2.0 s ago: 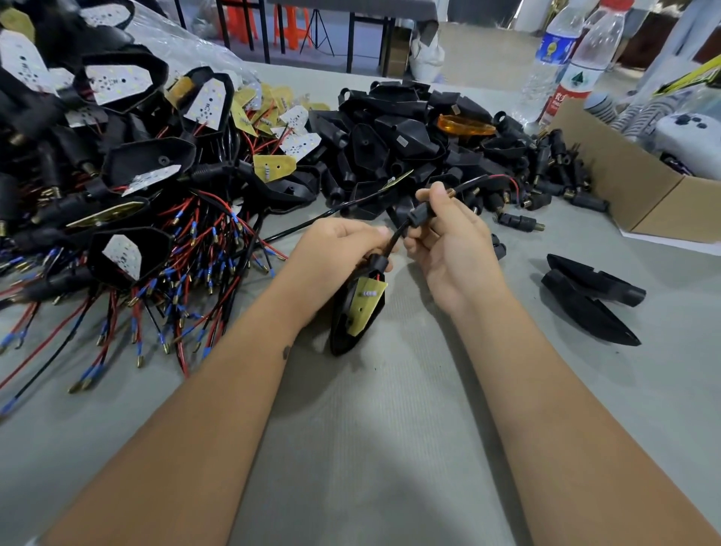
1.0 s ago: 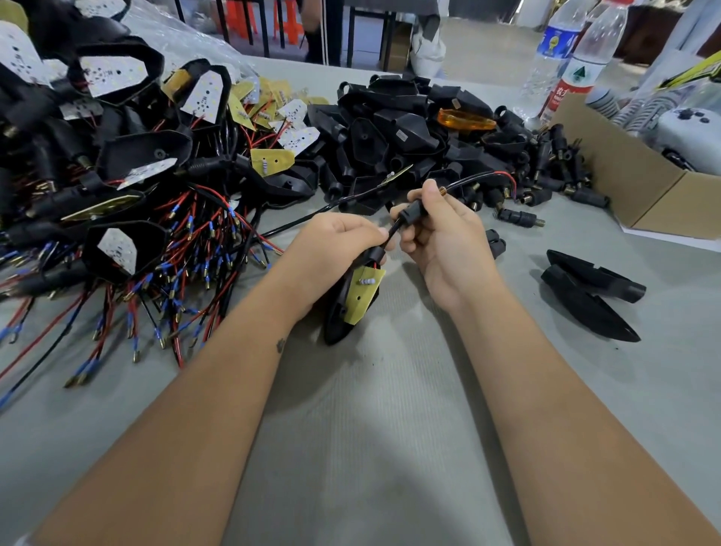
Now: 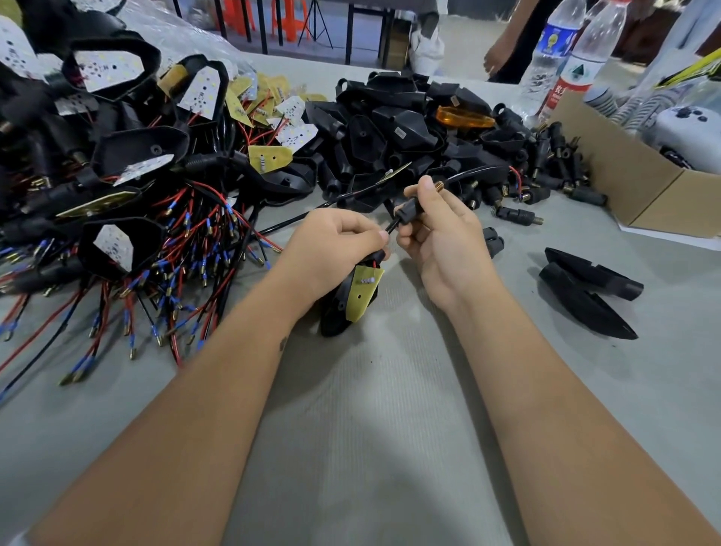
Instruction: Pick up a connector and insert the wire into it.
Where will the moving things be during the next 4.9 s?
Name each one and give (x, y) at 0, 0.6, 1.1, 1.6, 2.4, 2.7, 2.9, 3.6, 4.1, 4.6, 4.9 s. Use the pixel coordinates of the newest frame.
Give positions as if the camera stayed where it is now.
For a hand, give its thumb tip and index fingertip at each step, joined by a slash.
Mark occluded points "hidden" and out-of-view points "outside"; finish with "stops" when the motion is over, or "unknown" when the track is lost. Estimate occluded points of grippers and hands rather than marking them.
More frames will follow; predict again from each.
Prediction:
black mirror housing with wired LED panel: (351, 296) (355, 292) (357, 293) (340, 304) (351, 271) (341, 246) (343, 242) (358, 236) (357, 216) (269, 143) (221, 94)
black cylindrical connector: (408, 211) (405, 212) (404, 213) (391, 223) (411, 222) (392, 204) (370, 191) (380, 179) hidden hidden hidden
left hand: (382, 234)/(390, 248) (384, 227)/(384, 247) (381, 228)/(384, 246) (382, 227)/(393, 221) (378, 235)/(387, 210) (336, 218)/(367, 195) (334, 213)/(352, 177) (355, 207)/(361, 194) (339, 220)/(364, 196) (239, 104)/(240, 117) (157, 30)/(168, 34)
right hand: (420, 180)/(403, 197) (410, 183)/(396, 198) (432, 181)/(402, 191) (409, 189)/(392, 204) (459, 184)/(439, 197) (424, 189)/(409, 205) (399, 198)/(392, 209) (352, 229)/(381, 212) (399, 214)/(406, 170) (314, 174)/(308, 149) (245, 145)/(251, 135)

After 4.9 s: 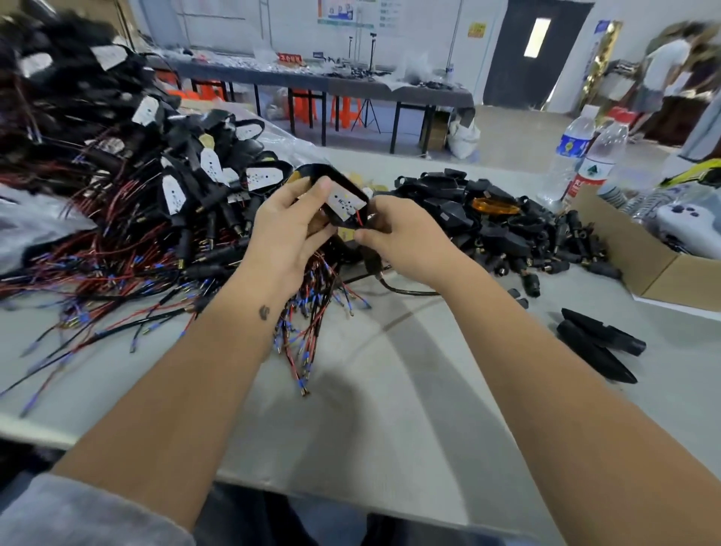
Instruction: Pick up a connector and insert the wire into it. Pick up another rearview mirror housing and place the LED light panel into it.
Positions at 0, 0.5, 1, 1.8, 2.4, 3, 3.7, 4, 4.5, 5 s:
black mirror housing with wired LED panel: (339, 200) (434, 99) (350, 128) (210, 167) stops
black cylindrical connector: hidden (381, 155) (312, 161) hidden hidden hidden hidden hidden hidden hidden
black mirror housing: hidden (397, 332) (397, 332) (397, 332) (433, 292) hidden hidden hidden (423, 287) (421, 277)
white and yellow LED panel with cable: (441, 245) (441, 245) (441, 245) (441, 245) (437, 245) (465, 212) (548, 286) (564, 286) (595, 407) (625, 349)
left hand: (325, 178)/(331, 180) (356, 186)/(378, 195) (307, 171)/(302, 191) (205, 172)/(194, 151) (370, 266)/(376, 264) (415, 266)/(416, 237) (449, 277)/(452, 272) (438, 275)/(433, 286) (404, 270)/(389, 264) (392, 266)/(391, 264)
right hand: (354, 232)/(356, 225) (399, 131)/(397, 135) (325, 147)/(323, 147) (334, 204)/(318, 212) (424, 306)/(432, 261) (432, 288)/(425, 296) (477, 269)/(465, 279) (480, 258)/(465, 264) (516, 265)/(498, 268) (517, 262)/(494, 275)

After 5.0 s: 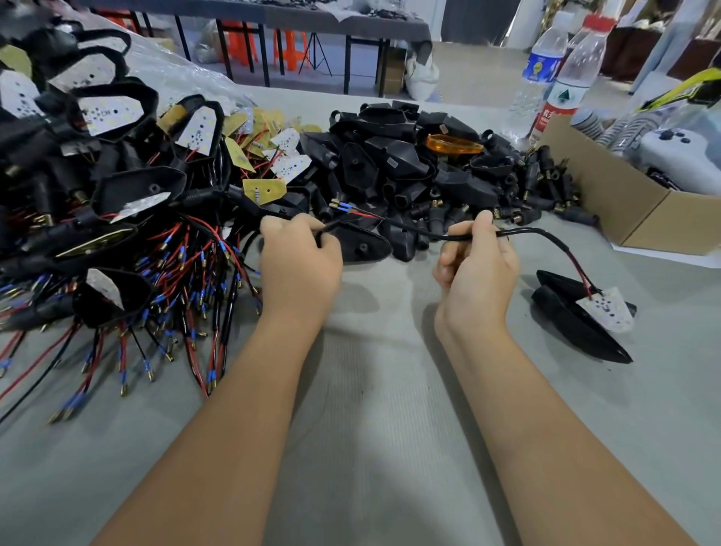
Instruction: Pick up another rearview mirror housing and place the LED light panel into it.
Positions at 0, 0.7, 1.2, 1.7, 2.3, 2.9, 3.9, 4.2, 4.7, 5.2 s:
black mirror housing: (358, 243) (347, 219) (363, 222) (382, 228) (409, 242) (436, 235) (379, 280) (384, 284) (382, 295) (384, 284)
white and yellow LED panel with cable: (606, 310) (596, 307) (606, 299) (591, 305) (619, 287) (517, 189) (393, 204) (394, 209) (474, 205) (448, 190)
left hand: (319, 231)/(320, 227) (331, 236)/(328, 197) (348, 239)/(347, 199) (364, 235)/(349, 202) (385, 252)/(384, 244) (401, 303)/(429, 310) (376, 237)/(404, 237) (409, 251)/(415, 249) (395, 255)/(422, 254) (374, 294)/(389, 229)
right hand: (482, 214)/(452, 234) (424, 231)/(420, 230) (401, 238)/(394, 236) (409, 224)/(393, 227) (422, 217)/(428, 218) (443, 222)/(439, 205) (425, 223)/(425, 210) (419, 222)/(399, 222) (459, 209)/(428, 208) (437, 213)/(412, 210)

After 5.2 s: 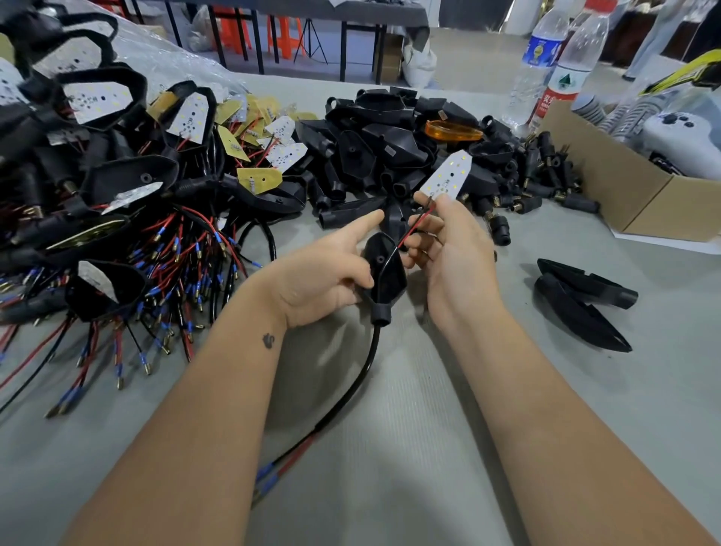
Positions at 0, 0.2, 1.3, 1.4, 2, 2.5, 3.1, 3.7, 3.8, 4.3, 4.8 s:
black mirror housing: (383, 274) (381, 275) (377, 233) (375, 233) (370, 221) (368, 220) (370, 220) (365, 224) (365, 225) stops
white and yellow LED panel with cable: (447, 177) (438, 180) (394, 200) (393, 200) (367, 222) (364, 220) (366, 220) (362, 226) stops
left hand: (372, 284)/(387, 218) (381, 289)/(388, 216) (389, 261)/(377, 194) (387, 260)/(378, 202) (368, 221)/(381, 215) (365, 216)/(377, 213) (365, 215)/(373, 212) (364, 207)/(376, 200) (365, 204)/(377, 201) (365, 205)/(368, 208) (369, 207)/(372, 205)
right hand: (436, 201)/(410, 198) (429, 201)/(419, 208) (391, 220)/(381, 223) (393, 220)/(380, 223) (371, 240)/(368, 249) (373, 235)/(368, 246) (380, 234)/(401, 240) (371, 237)/(367, 243) (370, 238)/(368, 243) (367, 242)/(367, 252) (365, 248)/(371, 251)

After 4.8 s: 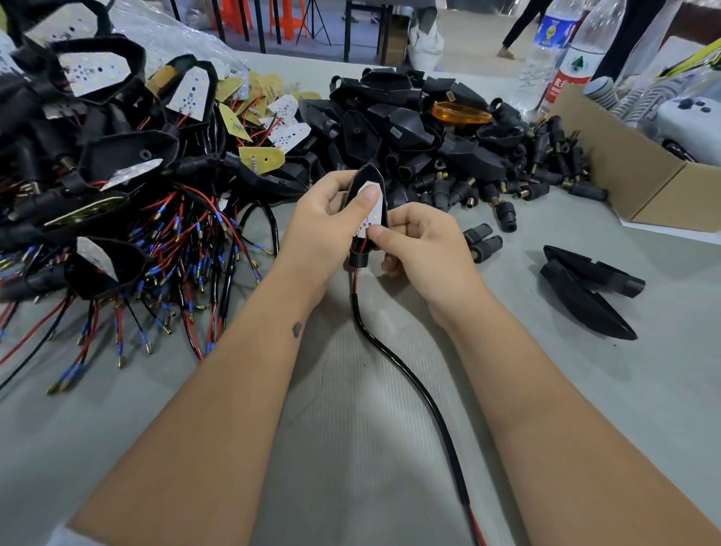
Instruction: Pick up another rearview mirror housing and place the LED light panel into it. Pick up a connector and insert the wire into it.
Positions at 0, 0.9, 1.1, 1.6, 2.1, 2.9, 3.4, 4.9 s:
black mirror housing: (366, 209) (321, 193) (342, 203) (389, 273) (350, 293) (399, 348) (402, 353) (418, 384)
white and yellow LED panel with cable: (370, 208) (330, 192) (345, 201) (386, 269) (339, 295) (383, 356) (389, 364) (412, 402)
black cylindrical connector: (477, 234) (477, 234) (477, 234) (477, 234) (477, 234) (477, 234) hidden (421, 206)
left hand: (374, 187)/(377, 186) (311, 177)/(296, 170) (330, 188)/(318, 172) (396, 238)/(401, 209) (371, 196)/(383, 210) (325, 222)/(339, 187) (328, 195)/(342, 181) (335, 173)/(353, 160)
right hand: (370, 230)/(376, 233) (390, 197)/(368, 180) (438, 180)/(402, 186) (450, 193)/(421, 204) (391, 201)/(368, 213) (401, 228)/(391, 239) (428, 247)/(421, 239) (404, 207)/(399, 194)

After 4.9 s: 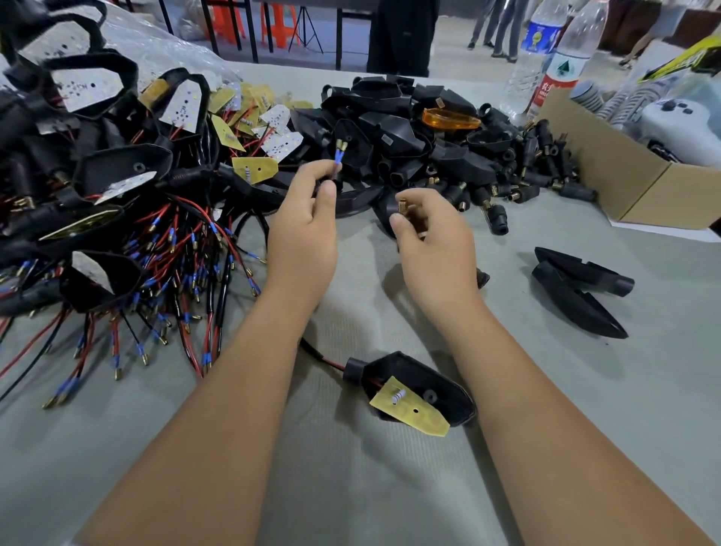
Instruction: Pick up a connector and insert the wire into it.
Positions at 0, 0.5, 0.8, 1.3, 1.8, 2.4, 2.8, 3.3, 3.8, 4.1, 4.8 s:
black mirror housing: (415, 390) (414, 393) (413, 394) (411, 396) (408, 406) (404, 477) (404, 476) (401, 474) (401, 473) (402, 473) (402, 483)
white and yellow LED panel with cable: (409, 408) (411, 410) (411, 411) (409, 414) (406, 425) (388, 497) (388, 496) (389, 495) (389, 496) (388, 496) (384, 500)
black cylindrical connector: (412, 214) (414, 208) (423, 201) (425, 208) (429, 215) (446, 217) (446, 217) (433, 218) (415, 209) (407, 216) (408, 217)
left hand: (327, 182)/(345, 169) (373, 218)/(382, 226) (375, 222)/(387, 226) (385, 218)/(394, 227) (367, 218)/(379, 236) (388, 238)/(407, 239) (374, 238)/(393, 238) (360, 209)/(369, 216) (384, 219)/(386, 221) (380, 221)/(379, 222) (362, 236)/(372, 205)
right hand: (396, 214)/(391, 202) (432, 193)/(422, 186) (404, 211)/(411, 201) (390, 218)/(417, 196) (391, 215)/(419, 204) (401, 215)/(433, 205) (402, 213)/(434, 205) (399, 214)/(417, 209) (414, 193)/(406, 207) (403, 199)/(403, 213) (389, 211)/(394, 210)

